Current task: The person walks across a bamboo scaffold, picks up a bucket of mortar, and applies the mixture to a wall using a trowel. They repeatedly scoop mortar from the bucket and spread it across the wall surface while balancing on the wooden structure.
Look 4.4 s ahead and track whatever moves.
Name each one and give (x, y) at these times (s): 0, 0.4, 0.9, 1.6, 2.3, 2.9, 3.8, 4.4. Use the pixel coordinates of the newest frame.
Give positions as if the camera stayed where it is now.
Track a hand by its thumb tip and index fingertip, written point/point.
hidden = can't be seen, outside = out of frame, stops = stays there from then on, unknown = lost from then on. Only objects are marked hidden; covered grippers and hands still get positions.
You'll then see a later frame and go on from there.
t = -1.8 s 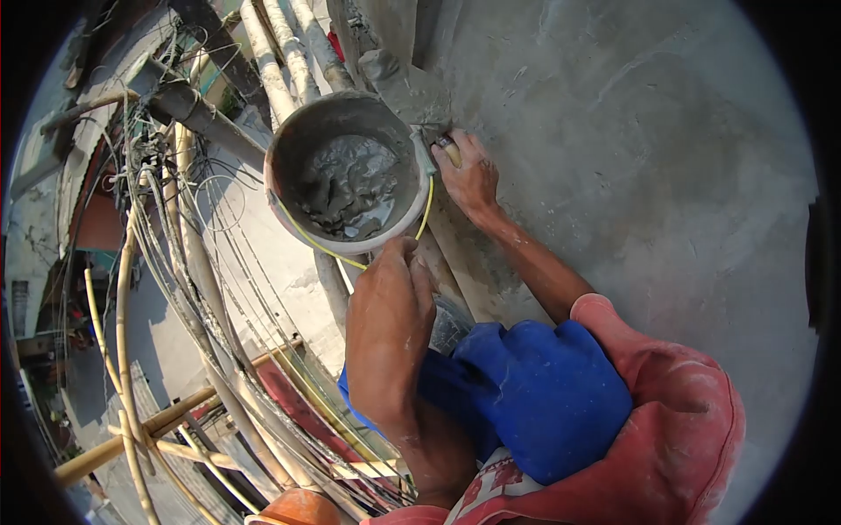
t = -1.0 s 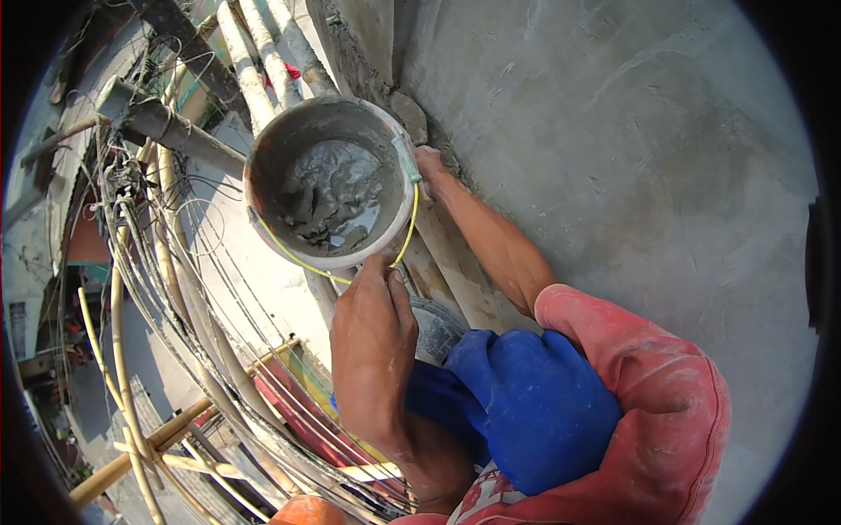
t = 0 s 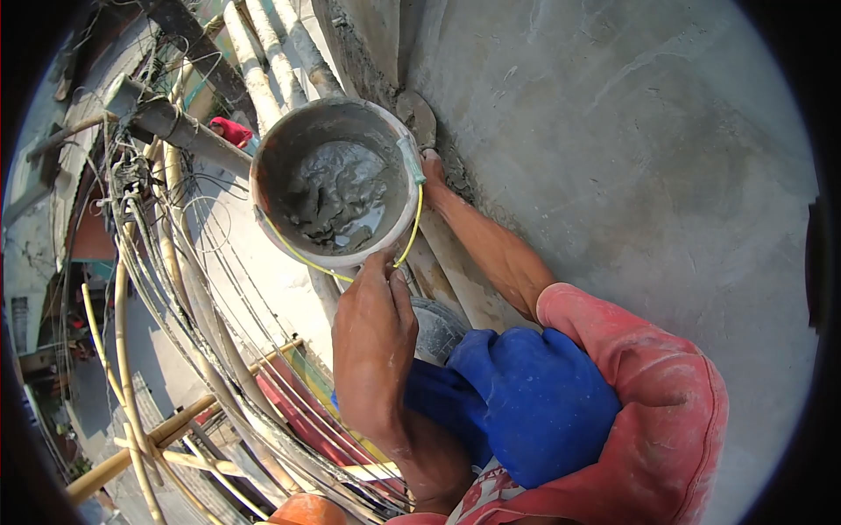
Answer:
metal trowel with wooden handle: (419, 126) (422, 129) (411, 145) (423, 145) (407, 131) (420, 130) (418, 150) (421, 170)
right hand: (411, 155)/(419, 155) (415, 158)/(422, 162) (404, 168)/(402, 175) (415, 175)/(429, 174) (396, 161)/(406, 159) (413, 158)/(420, 162) (409, 185)/(423, 180) (420, 203)/(429, 200)

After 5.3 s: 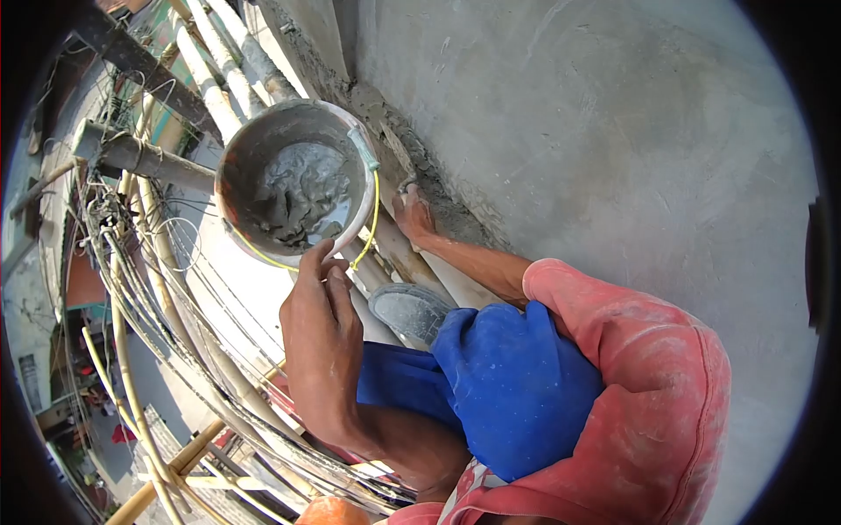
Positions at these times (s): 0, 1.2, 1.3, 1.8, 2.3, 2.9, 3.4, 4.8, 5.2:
metal trowel with wooden handle: (399, 157) (412, 180) (414, 169) (361, 81) (294, 216) (302, 201) (365, 167) (448, 213) (452, 205)
left hand: (330, 269)/(327, 247) (330, 276)/(328, 249) (329, 277)/(328, 251) (364, 276)/(362, 276) (393, 272)/(387, 270) (379, 287)/(368, 277) (299, 315)/(297, 299) (242, 313)/(232, 285) (241, 314)/(226, 287)
right hand: (395, 197)/(408, 192) (414, 210)/(424, 218) (413, 204)/(422, 213) (380, 138)/(394, 134) (310, 188)/(318, 183) (339, 193)/(326, 176) (377, 190)/(384, 169) (448, 251)/(460, 256) (447, 242)/(459, 248)

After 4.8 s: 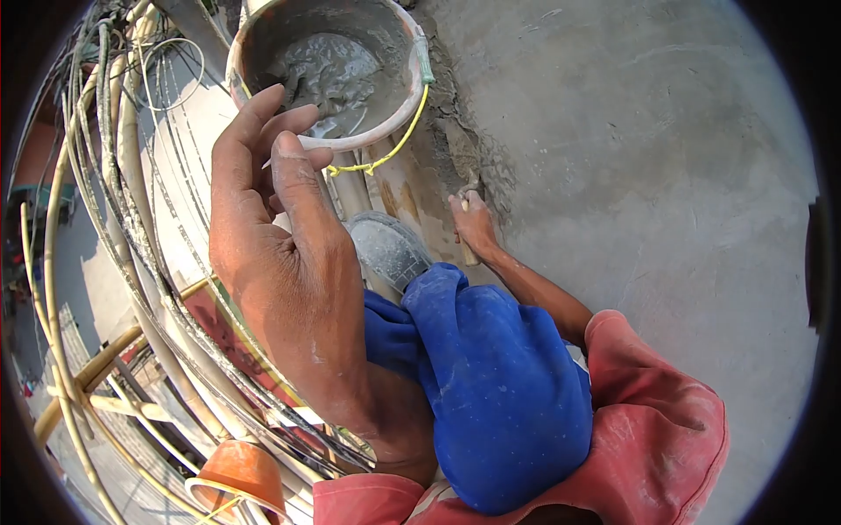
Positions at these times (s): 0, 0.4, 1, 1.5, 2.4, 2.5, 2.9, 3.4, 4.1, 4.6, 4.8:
metal trowel with wooden handle: (464, 160) (469, 154) (457, 167) (459, 184) (351, 83) (339, 91) (311, 103) (365, 57) (447, 75) (457, 163) (465, 149)
left hand: (291, 132)/(281, 96) (280, 138)/(264, 99) (301, 138)/(288, 97) (301, 138)/(291, 100) (208, 161)/(174, 155) (202, 167)/(167, 162) (193, 163)/(144, 165) (179, 182)/(134, 176) (194, 169)/(152, 156) (204, 163)/(158, 150) (206, 162)/(160, 148)
right hand: (451, 197)/(458, 206) (452, 188)/(459, 198) (451, 191)/(445, 207) (454, 212)/(453, 228) (396, 66)/(396, 64) (373, 74)/(379, 73) (360, 91)/(356, 90) (411, 94)/(413, 70) (444, 123)/(452, 114) (444, 199)/(452, 204) (450, 180)/(456, 189)

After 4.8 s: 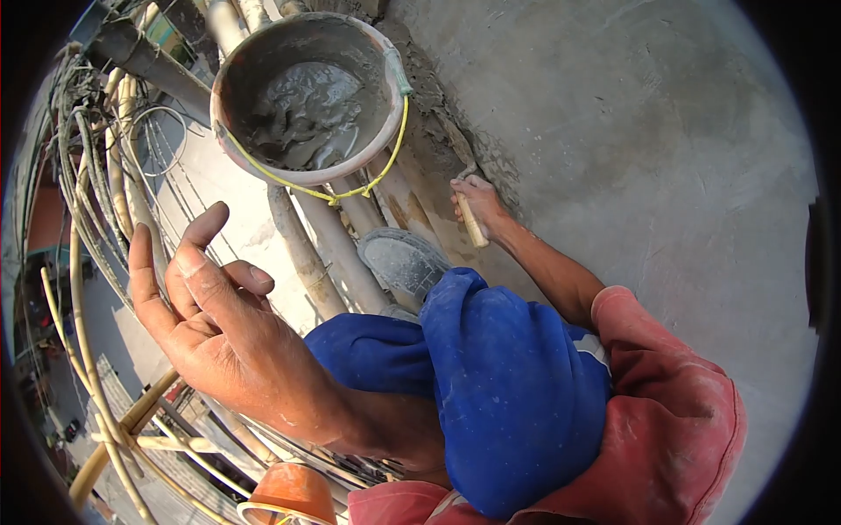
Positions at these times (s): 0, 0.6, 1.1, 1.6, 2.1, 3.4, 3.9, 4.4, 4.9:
metal trowel with wooden handle: (461, 150) (459, 139) (443, 134) (448, 153) (444, 155) (410, 97) (403, 97) (422, 80) (400, 61)
left hand: (188, 240)/(153, 228) (194, 230)/(158, 220) (206, 223)/(169, 207) (207, 221)/(176, 199) unknown
right hand: (453, 183)/(460, 191) (453, 165)/(453, 180) (448, 152)/(441, 171) (452, 177)/(449, 196) (444, 174)/(450, 196) (406, 119)/(408, 129) (395, 129)/(403, 122) (413, 113)/(426, 113) (392, 95)/(407, 94)

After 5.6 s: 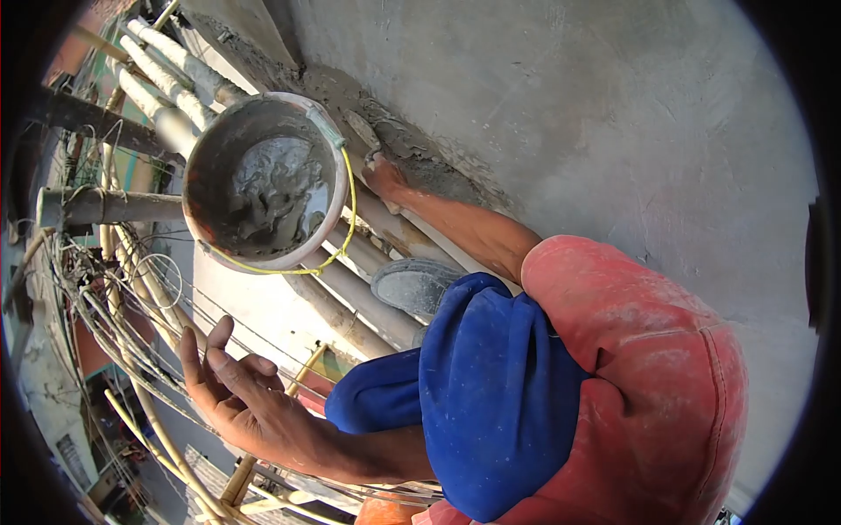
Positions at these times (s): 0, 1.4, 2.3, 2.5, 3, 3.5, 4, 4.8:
metal trowel with wooden handle: (364, 134) (368, 132) (407, 149) (403, 116) (258, 187) (250, 211) (237, 182) (472, 222)
left hand: (210, 351)/(187, 331) (214, 329)/(194, 306) (211, 345)/(191, 322) (206, 357)/(187, 335) (202, 368)/(178, 362) (199, 360)/(175, 358) (195, 378)/(174, 373) (212, 371)/(187, 355)
right hand: (364, 172)/(374, 163) (364, 173)/(378, 168) (408, 187)/(421, 179) (408, 181)/(421, 171) (282, 160)/(281, 154) (278, 187)/(278, 180) (299, 174)/(283, 153) (484, 258)/(487, 247)

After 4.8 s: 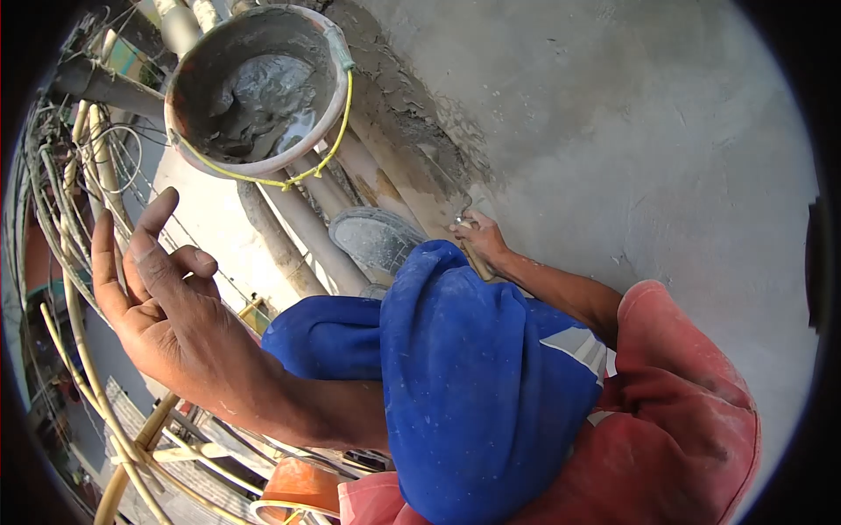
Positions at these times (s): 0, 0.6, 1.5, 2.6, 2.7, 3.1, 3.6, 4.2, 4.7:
metal trowel with wooden handle: (449, 189) (478, 181) (491, 144) (249, 122) (244, 114) (281, 52) (454, 112) (457, 160) (440, 155)
right hand: (453, 227)/(458, 219) (474, 230)/(484, 225) (488, 205)/(497, 202) (303, 101)/(291, 98) (306, 96)/(289, 87) (329, 89)/(335, 58) (460, 162)/(471, 152) (454, 199)/(459, 195) (448, 197)/(452, 196)

